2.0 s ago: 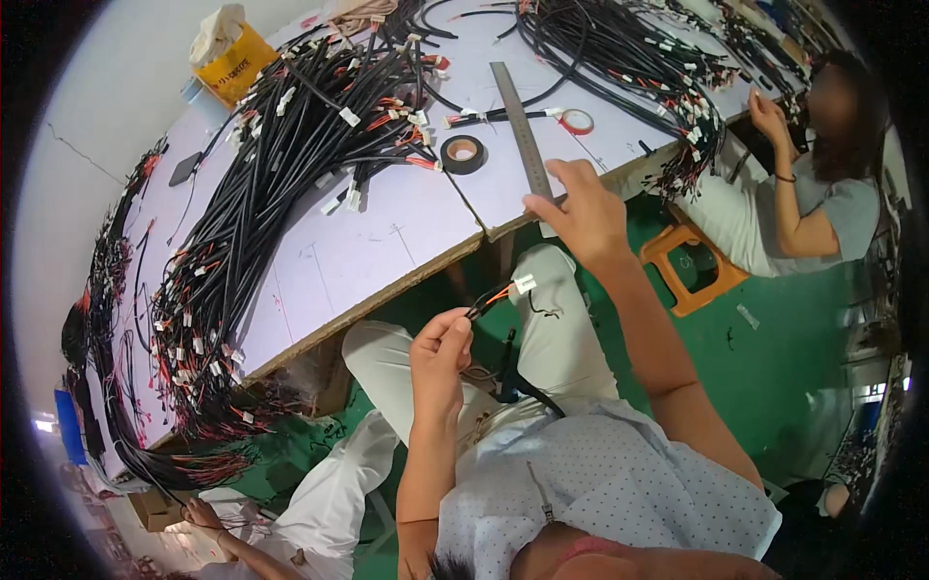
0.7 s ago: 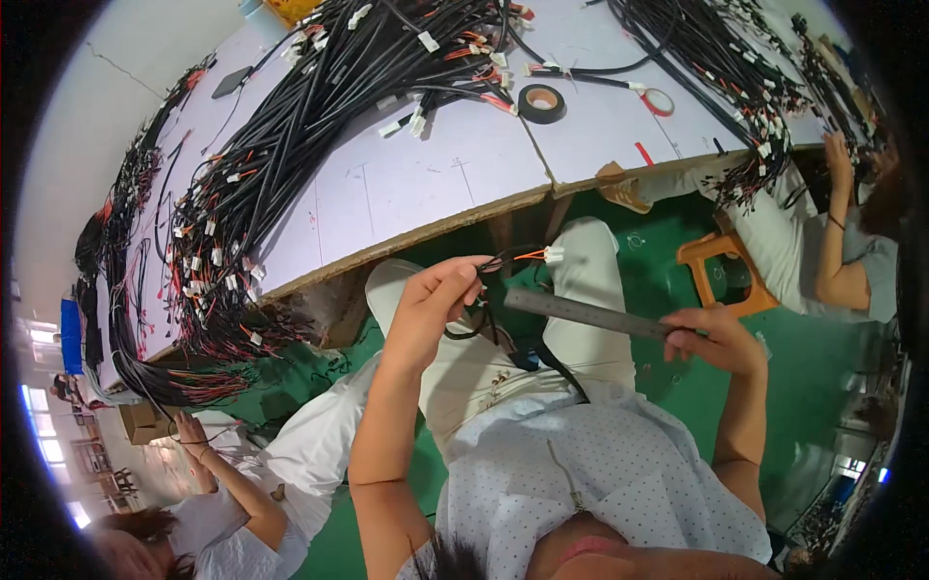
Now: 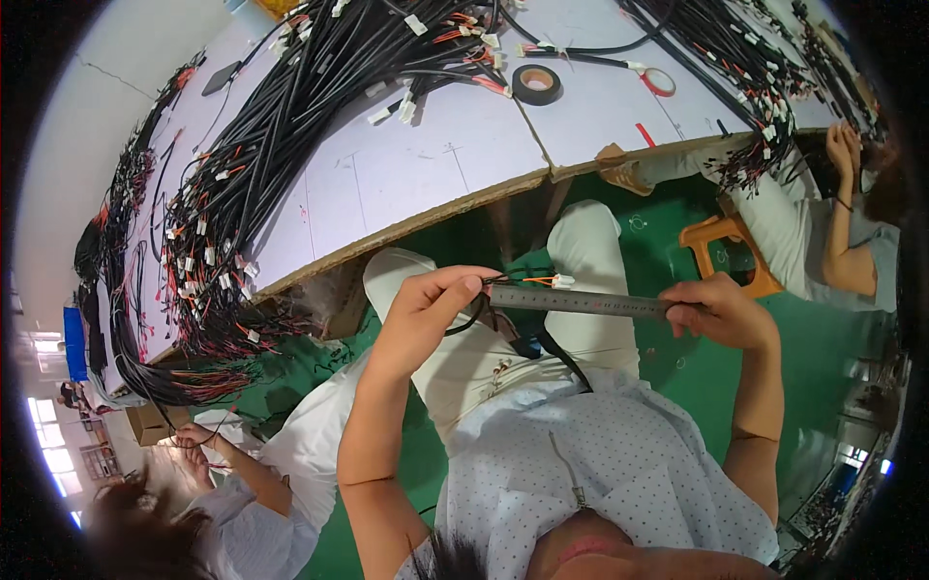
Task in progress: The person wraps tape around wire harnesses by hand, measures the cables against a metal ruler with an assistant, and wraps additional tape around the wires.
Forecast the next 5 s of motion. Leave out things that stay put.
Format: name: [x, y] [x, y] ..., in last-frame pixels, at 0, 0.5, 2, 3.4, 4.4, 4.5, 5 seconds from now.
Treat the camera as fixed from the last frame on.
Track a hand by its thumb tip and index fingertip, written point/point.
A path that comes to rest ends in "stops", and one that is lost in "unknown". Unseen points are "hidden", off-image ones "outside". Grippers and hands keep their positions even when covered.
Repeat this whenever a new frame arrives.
metal ruler: [588, 303] [578, 300] [624, 77] [650, 87] stops
black tape roll: [536, 84] [536, 84] [536, 84] [528, 331] [529, 326] [536, 327] [544, 341]
black wire harness with white connector: [491, 281] [491, 280] [488, 250] [518, 301] [502, 296] [487, 292] [505, 315]
left hand: [475, 282]/[494, 278] [474, 287]/[487, 279] [467, 263]/[496, 259] [529, 323]/[525, 288] [514, 320]/[518, 293] [501, 323]/[507, 292] [524, 328]/[526, 323]
right hand: [673, 317]/[662, 305] [663, 306]/[658, 299] [629, 108]/[625, 83] [561, 310]/[568, 310] [541, 362]/[533, 341] [546, 365]/[542, 346] [549, 382]/[557, 360]

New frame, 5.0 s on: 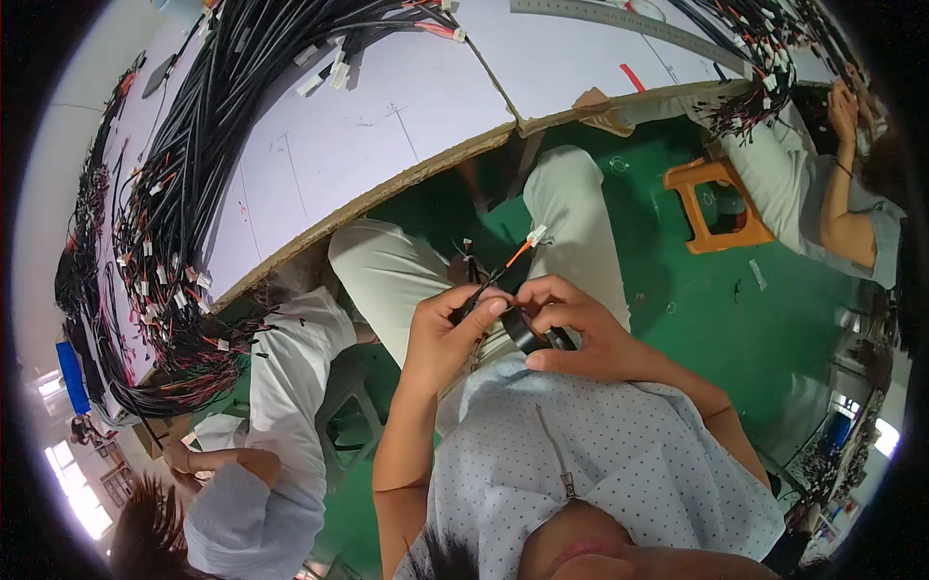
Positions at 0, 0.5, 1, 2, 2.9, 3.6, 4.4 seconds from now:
black tape roll: [524, 331] [535, 327] [535, 335] [522, 310] [523, 314] [530, 311] [526, 318]
black wire harness with white connector: [479, 293] [474, 293] [481, 299] [499, 288] [498, 288] [506, 289] [506, 298]
left hand: [501, 307]/[504, 299] [498, 300]/[500, 300] [506, 301]/[509, 306] [484, 303]/[487, 269] [482, 303]/[490, 276] [483, 306]/[497, 282] [487, 313]/[500, 286]
right hand: [533, 368]/[541, 341] [544, 361]/[546, 331] [546, 367]/[527, 305] [536, 343]/[499, 276] [538, 348]/[500, 279] [537, 343]/[506, 268] [537, 350]/[508, 270]

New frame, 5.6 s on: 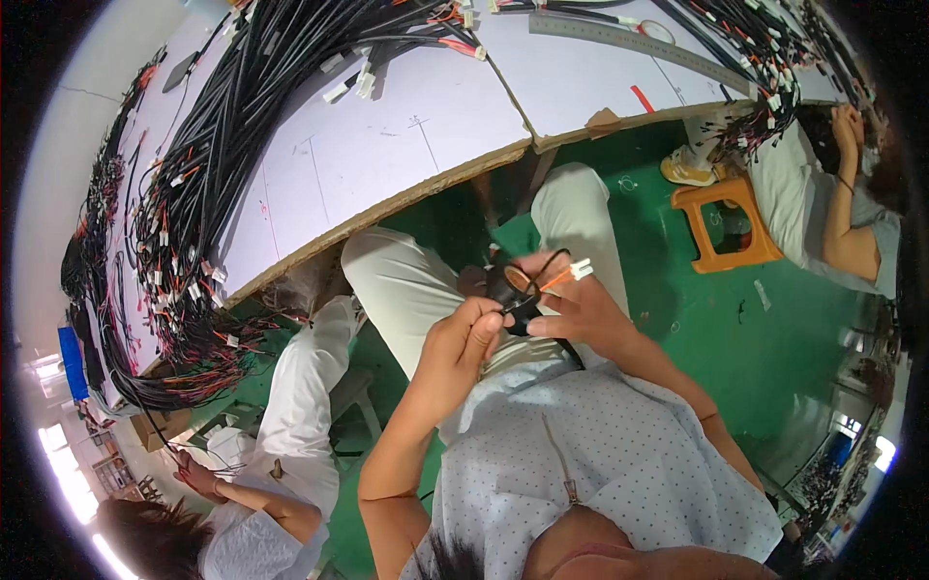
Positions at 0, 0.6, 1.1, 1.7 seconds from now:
black tape roll: [512, 286] [528, 312] [519, 306] hidden
black wire harness with white connector: [511, 309] [505, 296] [496, 287] [489, 276]
left hand: [498, 313]/[501, 323] [500, 306]/[490, 296] [494, 295]/[488, 292] [483, 284]/[487, 285]
right hand: [535, 325]/[519, 266] [518, 330]/[502, 296] [512, 313]/[510, 299] [522, 323]/[524, 335]

